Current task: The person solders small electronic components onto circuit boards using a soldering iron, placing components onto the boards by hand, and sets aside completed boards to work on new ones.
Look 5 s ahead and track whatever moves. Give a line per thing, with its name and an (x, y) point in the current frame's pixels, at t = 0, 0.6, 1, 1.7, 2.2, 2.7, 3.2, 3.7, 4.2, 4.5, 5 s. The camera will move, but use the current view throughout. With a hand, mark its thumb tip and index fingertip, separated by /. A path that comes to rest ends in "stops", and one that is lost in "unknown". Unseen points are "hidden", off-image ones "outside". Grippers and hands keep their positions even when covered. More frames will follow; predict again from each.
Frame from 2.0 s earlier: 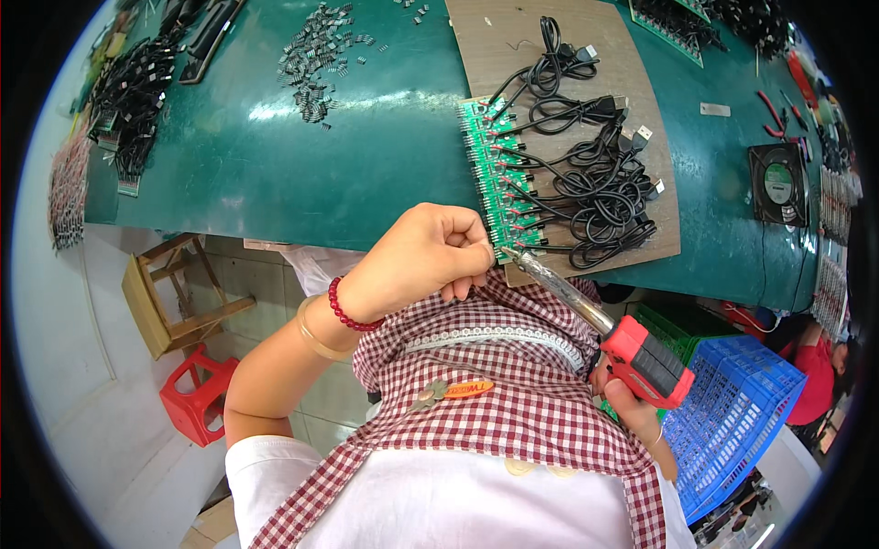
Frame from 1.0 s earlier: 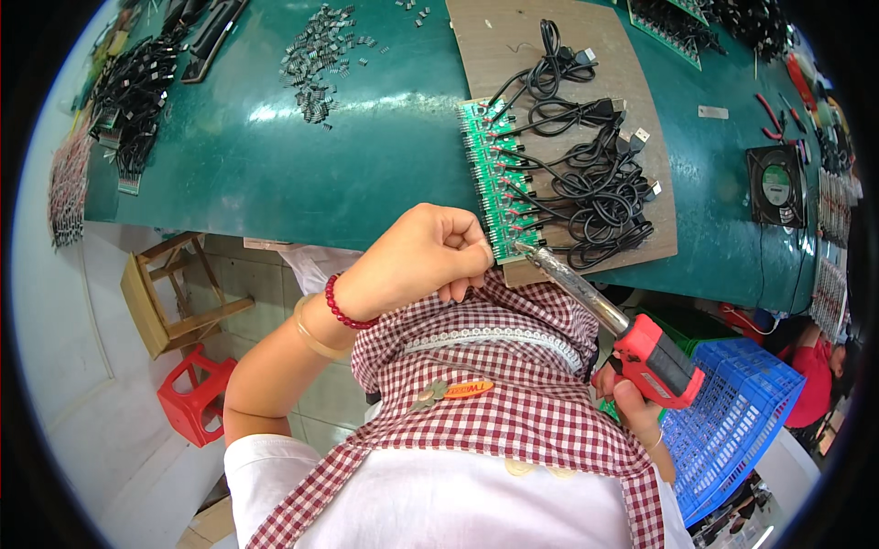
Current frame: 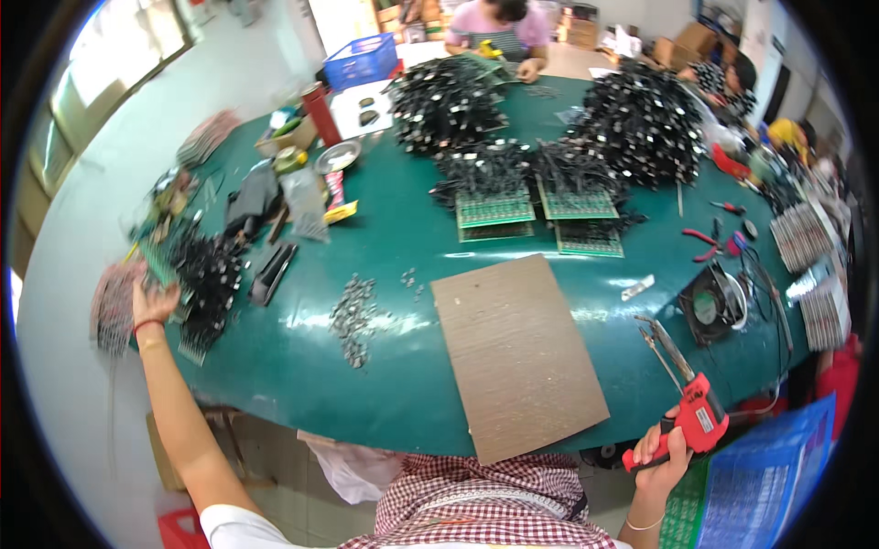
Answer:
red soldering gun: (696, 408) (725, 415) (728, 414) (758, 405) (626, 334) (662, 345) (596, 272) (584, 276) (599, 334) (567, 377) (545, 394)
stack of green circuit boards with USB cables: (494, 209) (502, 193) (480, 120) (511, 387) (481, 397) (479, 401) (491, 408) (482, 412) (479, 406) (469, 397) (469, 397)
left hand: (142, 270)/(158, 264) (490, 192)/(493, 194) (457, 117)/(459, 113) (497, 381)/(509, 350) (467, 397)/(468, 384) (386, 323)/(381, 318) (451, 371)/(448, 372) (438, 333)/(435, 333) (447, 400)/(446, 407) (454, 419)/(452, 419) (493, 451)/(493, 450)
right hand: (682, 428)/(676, 413) (712, 430)/(704, 413) (716, 428)/(708, 411) (741, 419)/(732, 391) (614, 352)/(595, 340) (651, 370)/(634, 351) (587, 298)/(570, 288) (579, 299)/(561, 290) (580, 374)/(570, 350) (523, 431)/(535, 392) (505, 449)/(515, 407)

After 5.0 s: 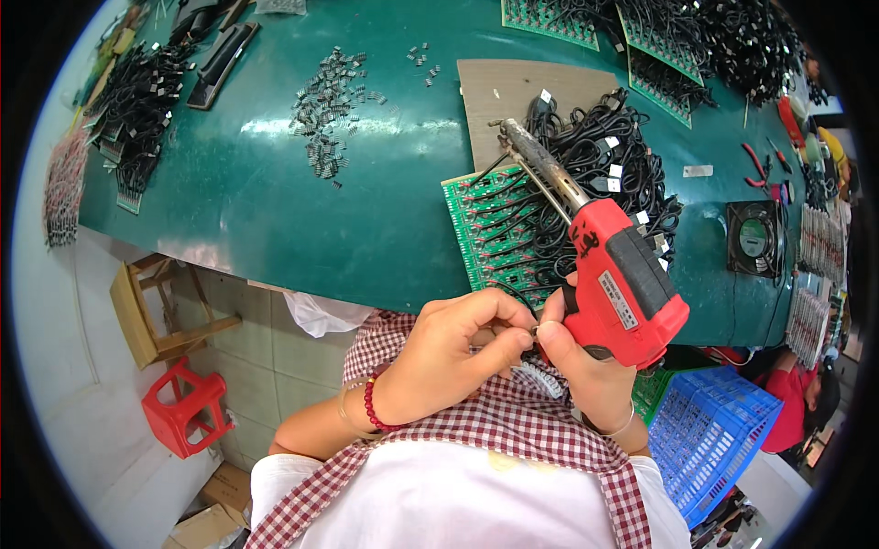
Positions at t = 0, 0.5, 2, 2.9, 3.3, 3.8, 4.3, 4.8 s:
red soldering gun: (614, 270) (659, 265) (612, 282) (611, 290) (613, 291) (631, 291) (657, 285) (678, 280)
small pin connector: (534, 331) (442, 204) (447, 194) stops
left hand: (524, 335)/(521, 330) (438, 202)/(436, 209) (443, 199)/(439, 209) (443, 198)/(442, 208) (441, 200)/(440, 210) (382, 110)/(369, 101) (382, 112)/(373, 106) (394, 117)/(389, 114)
right hand: (541, 336)/(567, 276) (615, 305)/(617, 268) (577, 323)/(582, 304) (573, 334)/(577, 313) (579, 332)/(582, 308) (589, 333)/(590, 304) (619, 322)/(614, 297) (643, 317)/(630, 287)

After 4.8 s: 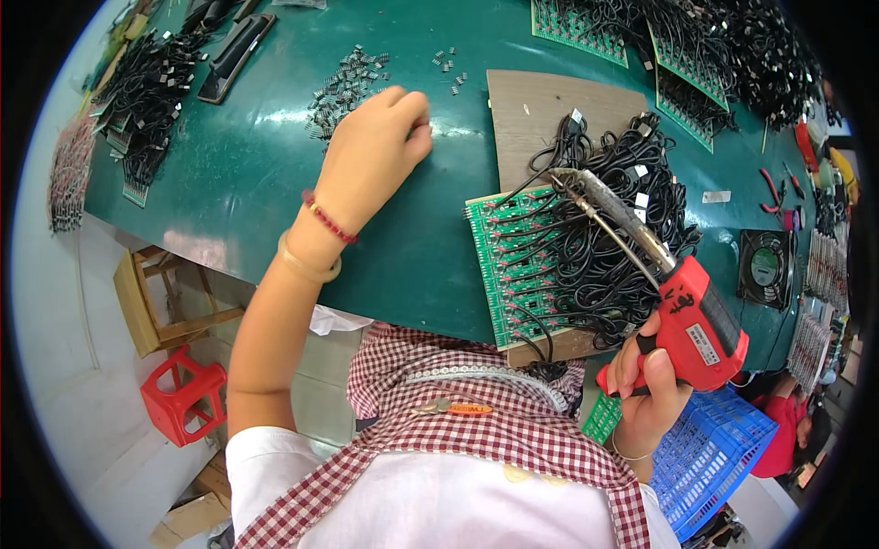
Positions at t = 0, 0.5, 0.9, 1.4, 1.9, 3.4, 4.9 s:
red soldering gun: (694, 316) (629, 306) (626, 306) (654, 322) (625, 325) (645, 333) (612, 315)
small pin connector: hidden (551, 354) (549, 352) (472, 226) stops
left hand: (420, 125)/(415, 122) (540, 359)/(542, 344) (534, 356)/(533, 353) (471, 230)/(464, 242) (468, 230)/(464, 237) (440, 172)/(431, 170) (523, 362)/(531, 356)
right hand: (657, 350)/(647, 318) (552, 364)/(562, 349) (554, 359)/(564, 341) (618, 362)/(618, 324) (586, 367)/(592, 340) (603, 369)/(608, 336) (545, 366)/(556, 338)

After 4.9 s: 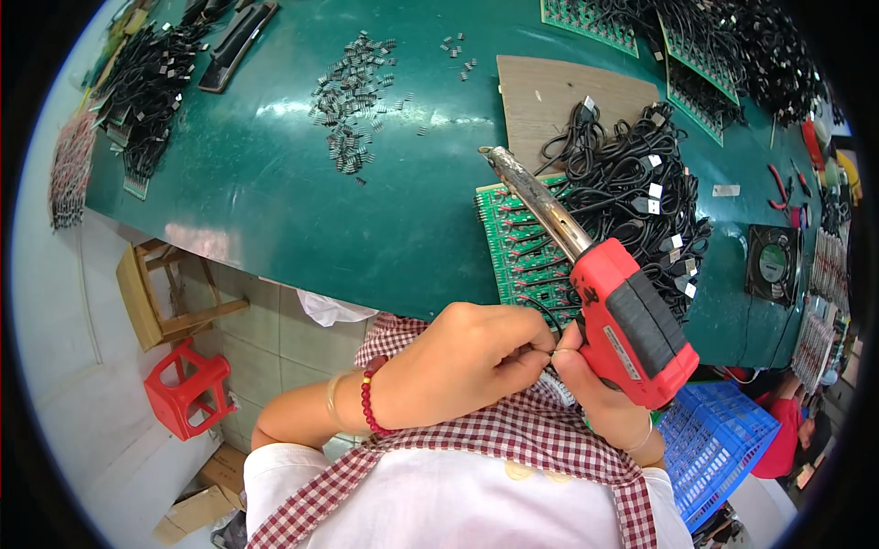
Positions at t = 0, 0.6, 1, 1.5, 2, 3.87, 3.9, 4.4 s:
red soldering gun: (624, 309) (644, 336) (629, 336) (630, 338) (645, 342) (640, 327) (647, 328) (635, 344)
small pin connector: (552, 354) (485, 232) stops
left hand: (532, 356)/(540, 350) (479, 235)/(472, 245) (478, 237)/(474, 244) (481, 237)/(473, 244) (482, 237)/(475, 244) (520, 332)/(522, 328) (513, 315)/(516, 312) (482, 246)/(477, 255)
right hand: (554, 361)/(565, 332) (603, 374)/(608, 337) (593, 368)/(590, 367) (593, 372)/(597, 346) (601, 377)/(607, 341) (565, 378)/(575, 346) (569, 379)/(579, 346) (594, 379)/(595, 360)

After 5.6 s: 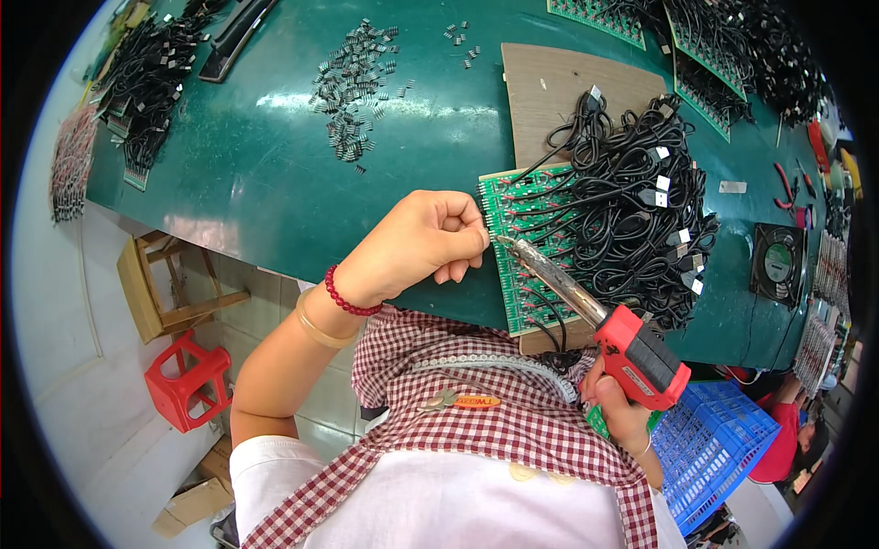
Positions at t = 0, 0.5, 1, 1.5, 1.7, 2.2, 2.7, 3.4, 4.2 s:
red soldering gun: (632, 347) (634, 350) (645, 339) (643, 329) (661, 332) (674, 337) (665, 328) (644, 324) (654, 353)
small pin connector: hidden hidden hidden hidden hidden hidden hidden (566, 364) (490, 255)
right hand: (592, 381)/(590, 363) (588, 389)/(589, 366) (602, 375)/(611, 337) (600, 365)/(608, 331) (617, 366)/(622, 326) (632, 372)/(630, 329) (577, 373)/(605, 324) (570, 369)/(574, 349) (621, 392)/(620, 345)

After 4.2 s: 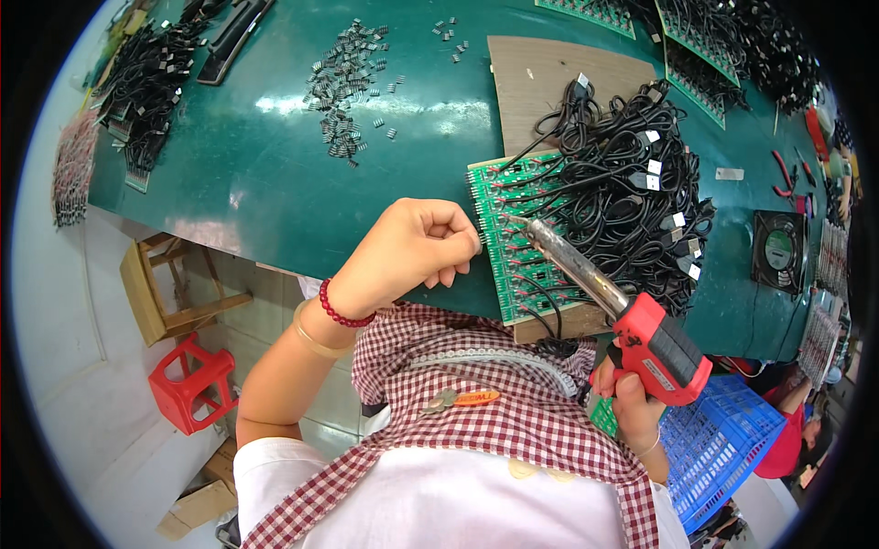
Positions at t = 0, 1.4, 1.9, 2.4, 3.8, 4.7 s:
red soldering gun: (652, 340) (632, 343) (640, 346) (646, 347) (621, 326) (662, 345)
small pin connector: hidden hidden hidden hidden (552, 367) (489, 257)
left hand: (475, 242)/(470, 254) (479, 240)/(477, 253) (479, 240)/(475, 252) (470, 232)/(466, 241) (541, 380)/(535, 377) (481, 257)/(476, 268)
right hand: (620, 381)/(618, 334) (594, 377)/(593, 362) (605, 384)/(605, 349) (614, 385)/(613, 343) (556, 370)/(562, 347) (623, 382)/(631, 333)

